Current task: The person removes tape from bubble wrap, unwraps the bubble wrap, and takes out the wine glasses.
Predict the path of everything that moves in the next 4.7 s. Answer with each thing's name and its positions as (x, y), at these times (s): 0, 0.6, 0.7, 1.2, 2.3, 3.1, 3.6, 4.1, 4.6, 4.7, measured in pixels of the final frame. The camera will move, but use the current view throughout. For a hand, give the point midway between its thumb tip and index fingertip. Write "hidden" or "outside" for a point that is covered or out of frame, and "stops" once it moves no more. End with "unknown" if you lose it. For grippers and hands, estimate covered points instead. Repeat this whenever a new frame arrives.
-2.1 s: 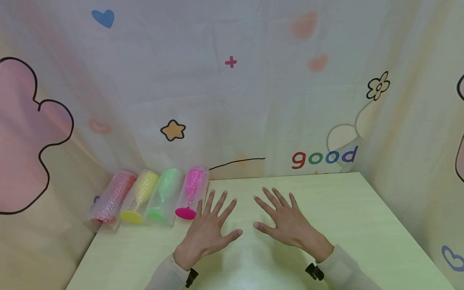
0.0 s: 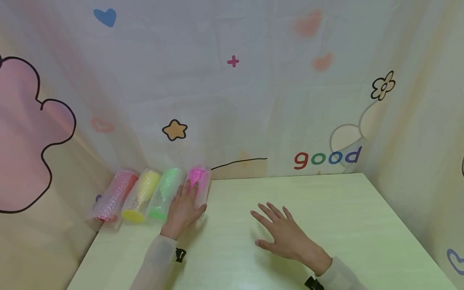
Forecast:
pink wine glass: (195, 187) (195, 190) (195, 190) (195, 191) (217, 204) (236, 217) (241, 220) (245, 221) stops
bubble wrap sheet: (199, 191) (198, 192) (198, 192) (199, 192) (220, 206) (238, 218) (243, 221) (247, 223) stops
left hand: (206, 190) (204, 192) (204, 192) (206, 195) (221, 207) (240, 218) (245, 221) (250, 224) stops
right hand: (255, 221) (256, 220) (257, 220) (257, 220) (258, 218) (247, 206) (248, 204) (250, 206) stops

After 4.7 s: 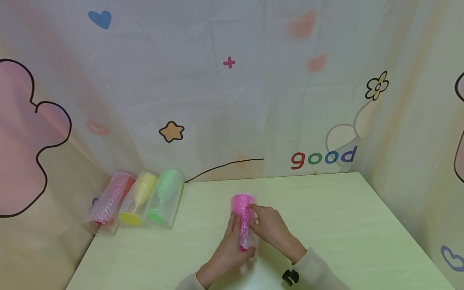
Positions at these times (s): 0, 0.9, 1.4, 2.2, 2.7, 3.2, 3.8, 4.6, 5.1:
pink wine glass: (244, 222) (246, 224) (247, 225) (248, 225) (247, 225) (247, 226) (247, 227) (249, 229) (253, 234)
bubble wrap sheet: (246, 225) (247, 227) (248, 227) (249, 228) (248, 228) (249, 228) (250, 228) (255, 230) (259, 235)
left hand: (249, 225) (250, 223) (251, 224) (250, 220) (249, 220) (249, 220) (248, 219) (255, 219) (259, 224)
right hand: (250, 208) (250, 209) (252, 209) (252, 207) (251, 206) (254, 208) (255, 206) (265, 207) (268, 211)

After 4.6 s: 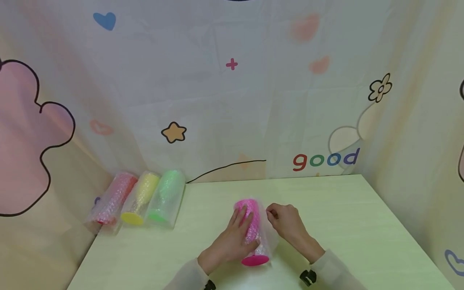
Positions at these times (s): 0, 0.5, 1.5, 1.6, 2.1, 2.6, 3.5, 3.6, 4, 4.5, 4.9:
bubble wrap sheet: (257, 231) (261, 236) (265, 236) stops
right hand: (267, 209) (270, 213) (274, 207) (274, 206) (266, 201) (267, 201) (271, 201) (272, 201) (274, 202) (262, 198) (260, 201)

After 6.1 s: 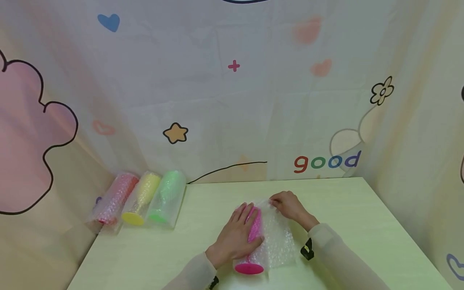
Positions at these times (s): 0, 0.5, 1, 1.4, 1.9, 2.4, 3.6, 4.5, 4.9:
bubble wrap sheet: (267, 237) (269, 242) (271, 245) (271, 245) (270, 243) (270, 242) (270, 242) (273, 245) (276, 245)
right hand: (270, 198) (276, 201) (272, 197) (264, 204) (275, 199) (281, 196) (265, 230) (272, 235) (275, 235)

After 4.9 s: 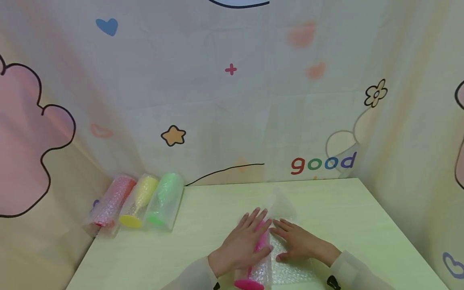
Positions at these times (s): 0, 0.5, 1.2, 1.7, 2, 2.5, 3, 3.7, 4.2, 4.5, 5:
pink wine glass: (252, 251) (248, 252) (242, 254) (241, 253) (237, 255) (233, 253) stops
bubble wrap sheet: (273, 246) (273, 246) (269, 246) (269, 247) (269, 247) (266, 247) (265, 246) stops
left hand: (272, 227) (271, 230) (253, 227) (252, 225) (270, 230) (259, 230) (247, 228) (235, 228) (239, 221) (244, 220) (237, 222)

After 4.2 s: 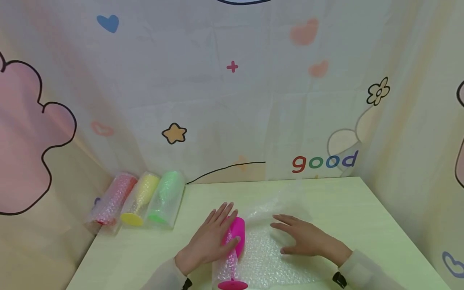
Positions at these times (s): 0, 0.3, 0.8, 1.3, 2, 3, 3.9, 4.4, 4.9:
left hand: (241, 219) (245, 219) (238, 220) (230, 223) (226, 231) (227, 211) (223, 211) (217, 210) (211, 212)
right hand: (275, 233) (268, 238) (272, 241) (279, 242) (282, 242) unknown

